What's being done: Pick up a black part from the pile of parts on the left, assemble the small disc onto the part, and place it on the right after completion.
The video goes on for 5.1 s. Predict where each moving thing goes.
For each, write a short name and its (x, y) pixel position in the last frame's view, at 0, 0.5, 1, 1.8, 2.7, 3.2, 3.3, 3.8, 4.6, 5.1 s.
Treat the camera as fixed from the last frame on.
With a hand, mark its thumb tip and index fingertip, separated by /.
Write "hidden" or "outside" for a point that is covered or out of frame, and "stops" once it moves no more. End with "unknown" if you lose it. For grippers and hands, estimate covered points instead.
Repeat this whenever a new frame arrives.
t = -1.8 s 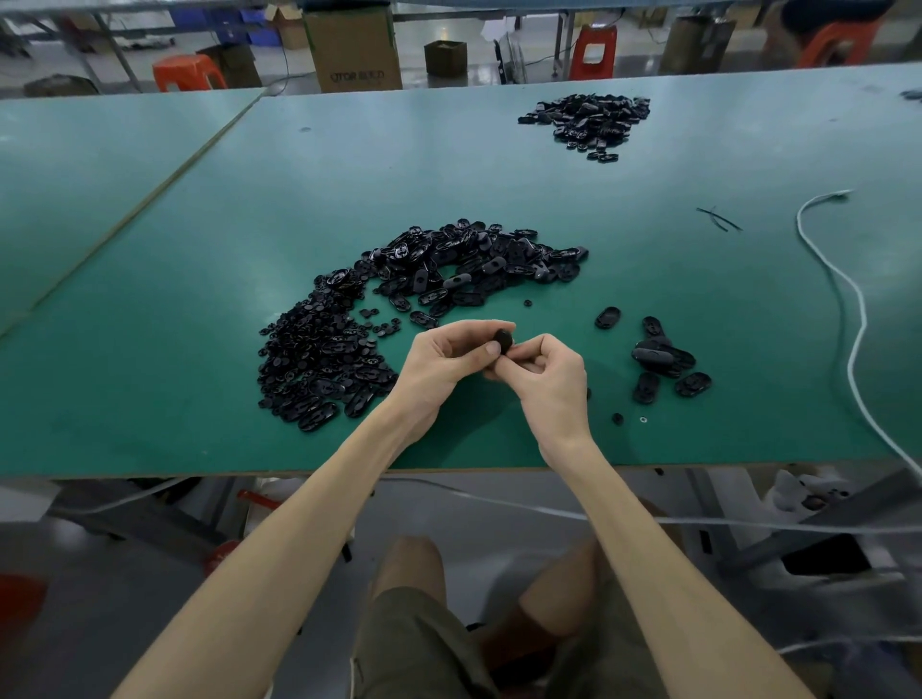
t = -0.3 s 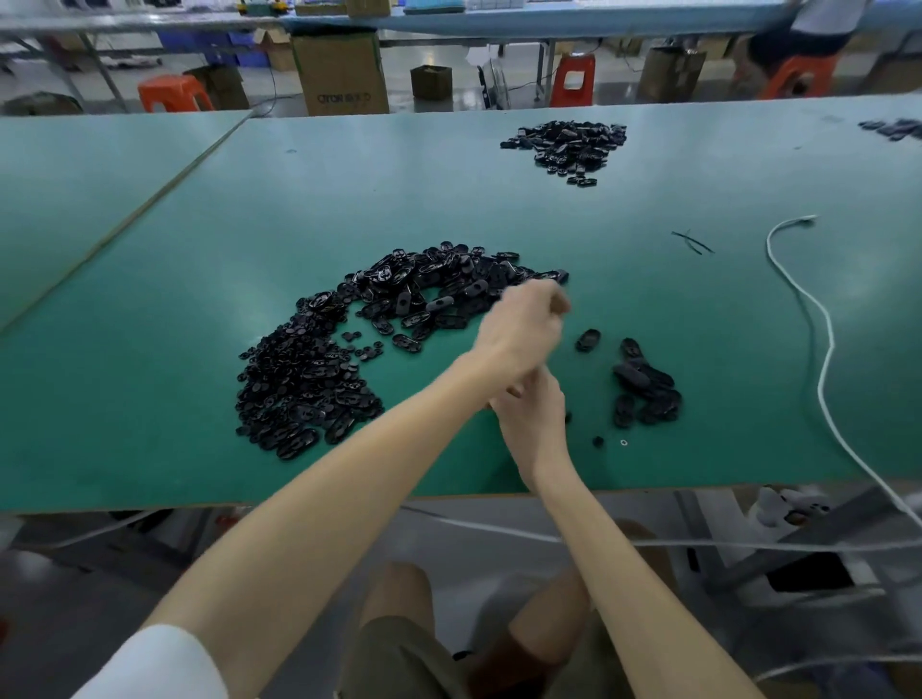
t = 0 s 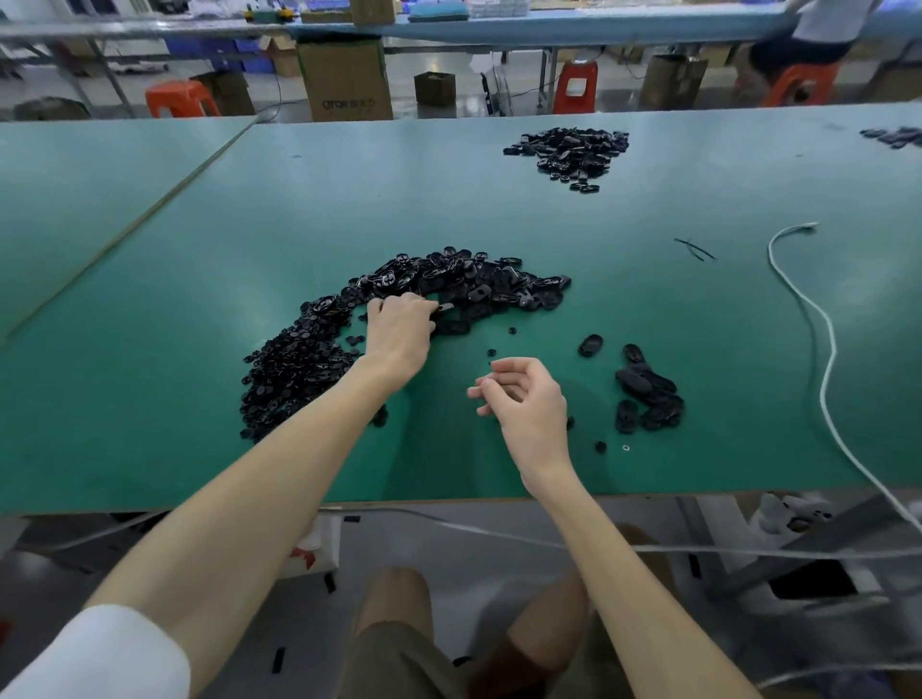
black oval plastic part: hidden (432, 333) (484, 371) (484, 372) (502, 360) (498, 359) (496, 360) (492, 360) stops
left hand: (426, 318)/(431, 306) (437, 333)/(434, 329) (461, 375)/(461, 370) (348, 342)/(348, 340) (474, 368)/(477, 354) (476, 365)/(475, 354) (479, 367)/(479, 357) (482, 367)/(481, 354) (481, 367)/(474, 357) (479, 367)/(469, 360)
right hand: (490, 382)/(495, 373) (491, 383)/(496, 372) (488, 376)/(485, 378) (494, 374)/(483, 370) (507, 368)/(515, 367) (504, 372)/(509, 365) (500, 371)/(504, 368) (484, 375)/(500, 370) (503, 373)/(496, 363) (488, 383)/(488, 366)

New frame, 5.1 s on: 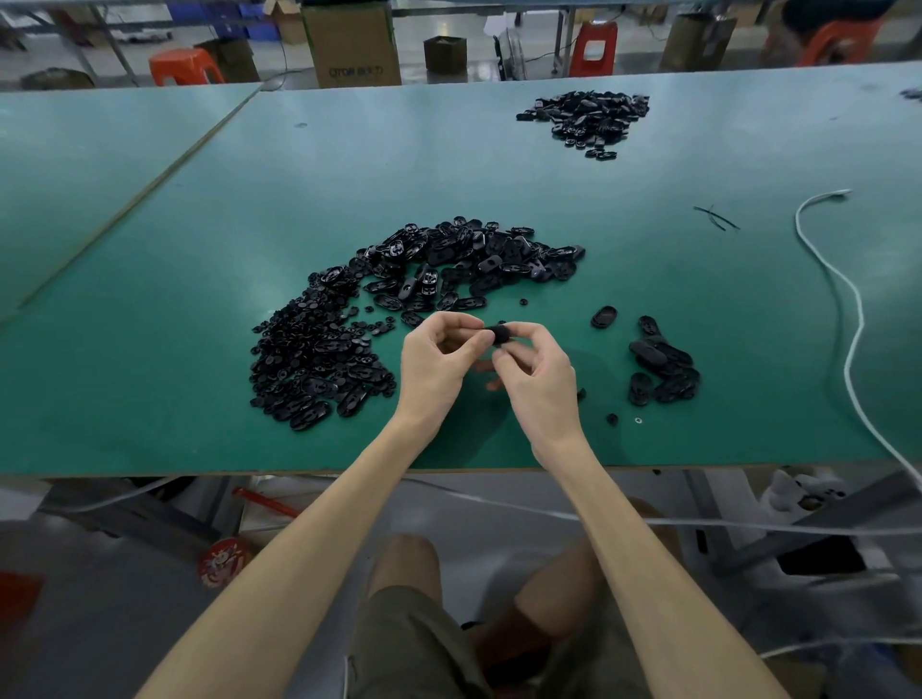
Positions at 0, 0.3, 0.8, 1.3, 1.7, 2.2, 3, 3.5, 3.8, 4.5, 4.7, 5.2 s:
black oval plastic part: (498, 334) (491, 334) (491, 335) (481, 329) (495, 337) (499, 344) (487, 350) (497, 345) (496, 346) (635, 361) stops
left hand: (489, 337)/(480, 329) (485, 335)/(480, 329) (490, 335)/(486, 328) (481, 327)/(471, 320) (491, 339)/(488, 332) (496, 351)/(498, 331) (484, 359)/(493, 343) (493, 354)/(499, 335) (494, 355)/(499, 336) (627, 356)/(645, 353) (606, 310)/(611, 310) (440, 292)/(445, 287)
right hand: (499, 353)/(499, 335) (489, 354)/(494, 332) (512, 329)/(498, 338) (480, 356)/(481, 360) (506, 337)/(504, 331) (515, 337)/(513, 342) (503, 344)/(504, 350) (514, 339)/(512, 343) (513, 340)/(511, 344) (542, 349)/(539, 333) (516, 361)/(515, 356) (520, 350)/(514, 340)

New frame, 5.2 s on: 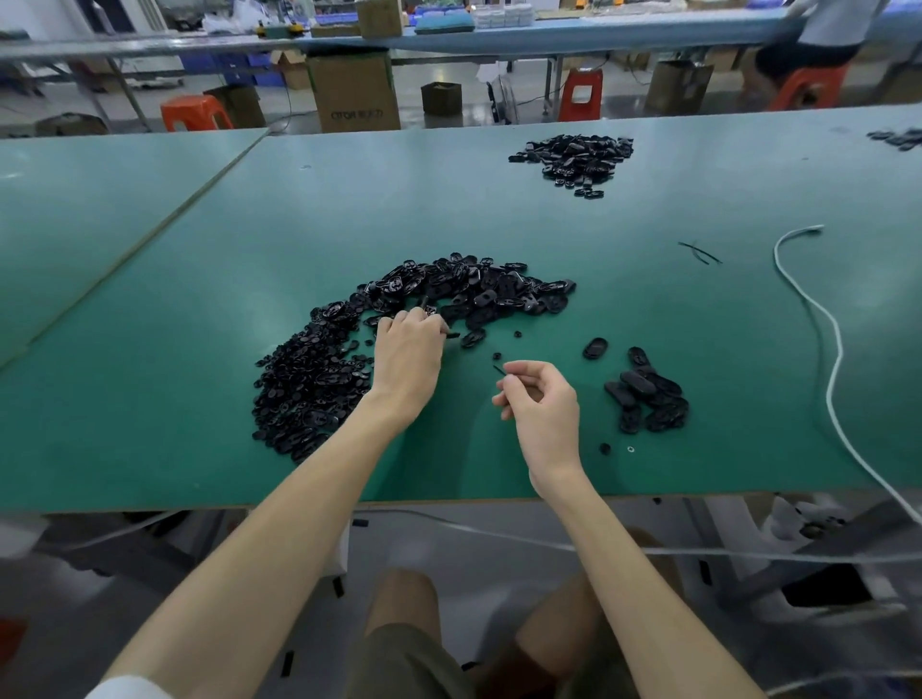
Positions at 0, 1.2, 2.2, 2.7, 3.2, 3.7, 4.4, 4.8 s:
black oval plastic part: (449, 334) (484, 380) (487, 381) (483, 379) (484, 375) (480, 368) (490, 375) (481, 378)
left hand: (436, 327)/(441, 322) (360, 341)/(361, 346) (467, 379)/(478, 372) (478, 380)/(467, 373) (477, 373)/(469, 362) (489, 356)/(484, 347) (484, 372)/(492, 368) (475, 376)/(486, 372)
right hand: (513, 382)/(508, 373) (500, 380)/(501, 374) (502, 380)/(503, 374) (494, 383)/(494, 376) (496, 383)/(497, 376) (491, 381)/(488, 379) (499, 375)/(499, 371) (491, 376)/(492, 375)

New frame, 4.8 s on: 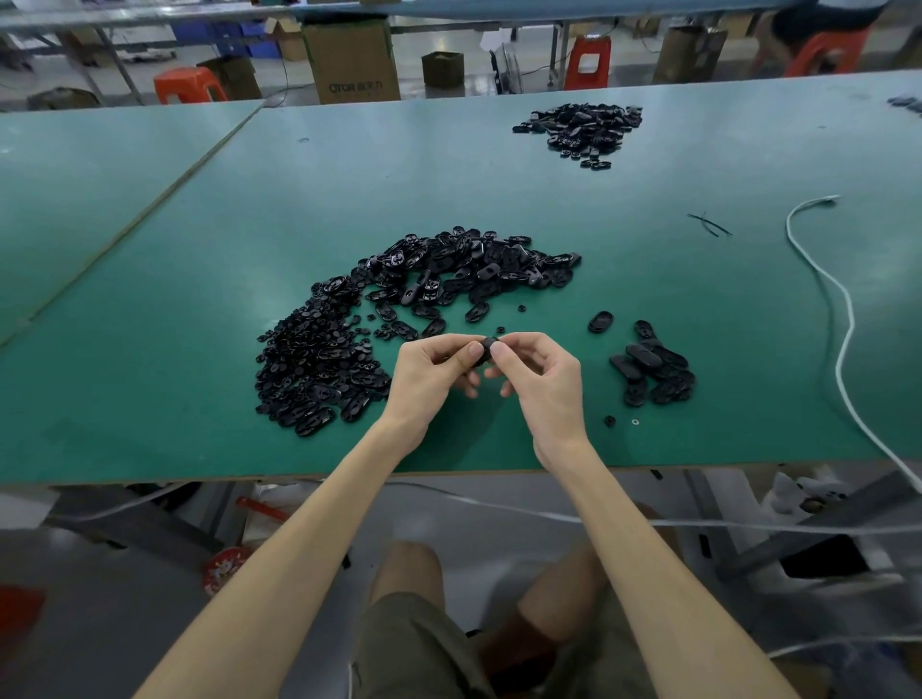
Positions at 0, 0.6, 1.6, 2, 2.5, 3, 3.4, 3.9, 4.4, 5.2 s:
black oval plastic part: (486, 350) (490, 346) (488, 349) (489, 349) (632, 351) (635, 362) stops
black oval plastic part: (477, 311) (477, 311) (477, 311) (477, 311) (477, 311) (480, 316) (482, 319) (500, 352) (494, 358) (491, 360)
left hand: (480, 349)/(491, 344) (481, 358)/(487, 346) (482, 358)/(487, 348) (484, 358)/(489, 351) (616, 345)/(627, 341) (518, 298)/(537, 281) (467, 314)/(473, 306) (447, 330)/(454, 329) (353, 333)/(358, 336) (350, 319)/(359, 321)
right hand: (495, 348)/(497, 347) (500, 346)/(500, 349) (498, 352)/(498, 353) (501, 352)/(499, 352) (518, 384)/(512, 365) (514, 356)/(507, 363) (516, 354)/(509, 347) (516, 345)/(513, 345) (509, 351)/(506, 347) (507, 352)/(504, 350)

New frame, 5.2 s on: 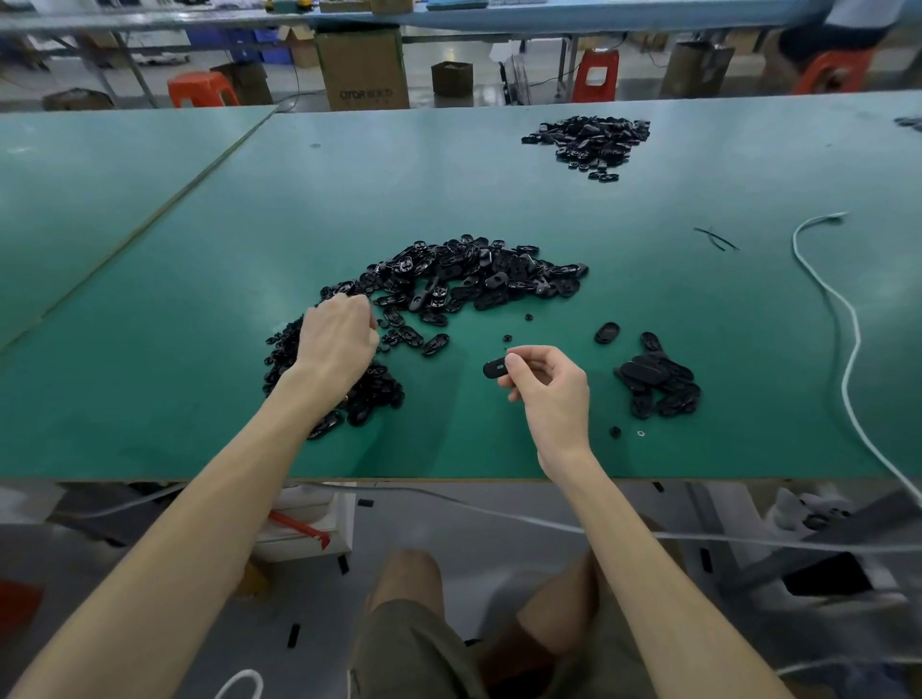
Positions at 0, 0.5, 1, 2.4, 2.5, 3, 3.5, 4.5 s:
left hand: (359, 323)/(367, 326) (482, 349)/(488, 349) (484, 357)/(484, 354) (476, 353)/(472, 349) (477, 352)/(474, 349) (486, 360)/(483, 360) (483, 360)/(482, 360) (484, 358)/(472, 351)

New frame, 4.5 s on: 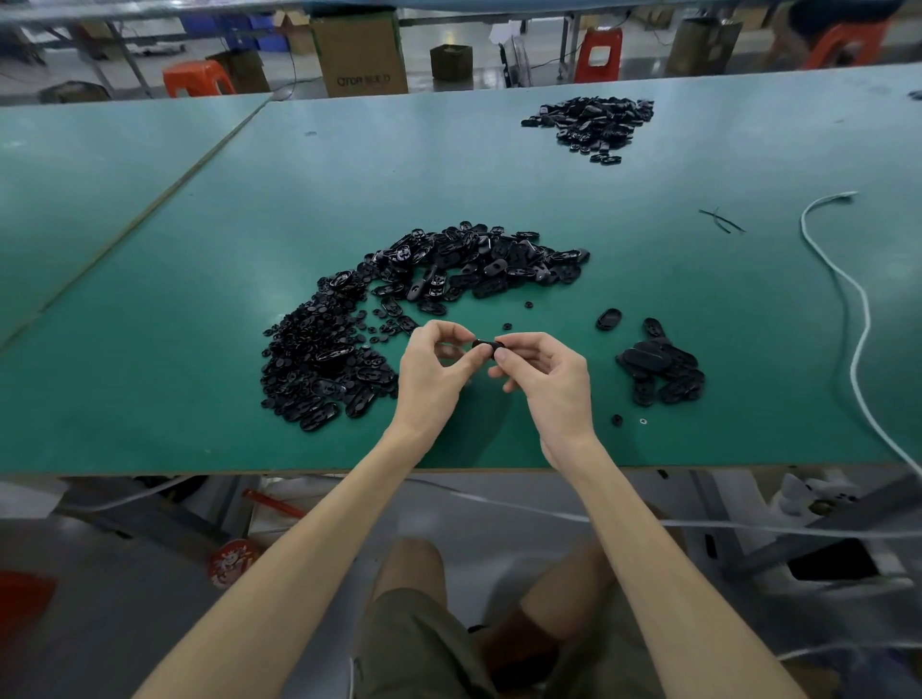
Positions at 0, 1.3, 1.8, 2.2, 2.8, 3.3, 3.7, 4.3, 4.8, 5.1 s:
black oval plastic part: (488, 347) (489, 347) (491, 345) (488, 345) (488, 350) (494, 352) (491, 353) (494, 353) (516, 311) (647, 344)
left hand: (484, 347)/(471, 340) (484, 350)/(485, 338) (480, 349)/(488, 333) (476, 346)/(481, 331) (481, 346)/(492, 334) (489, 358)/(499, 340) (485, 360)/(499, 339) (487, 361)/(498, 341) (509, 318)/(508, 300) (622, 343)/(637, 334)
right hand: (499, 356)/(501, 346) (498, 353)/(499, 347) (503, 349)/(505, 342) (499, 352)/(504, 349) (504, 341)/(506, 349) (507, 342)/(506, 352) (507, 344)/(504, 356) (510, 343)/(507, 355) (533, 343)/(521, 340) (530, 364)/(520, 365)

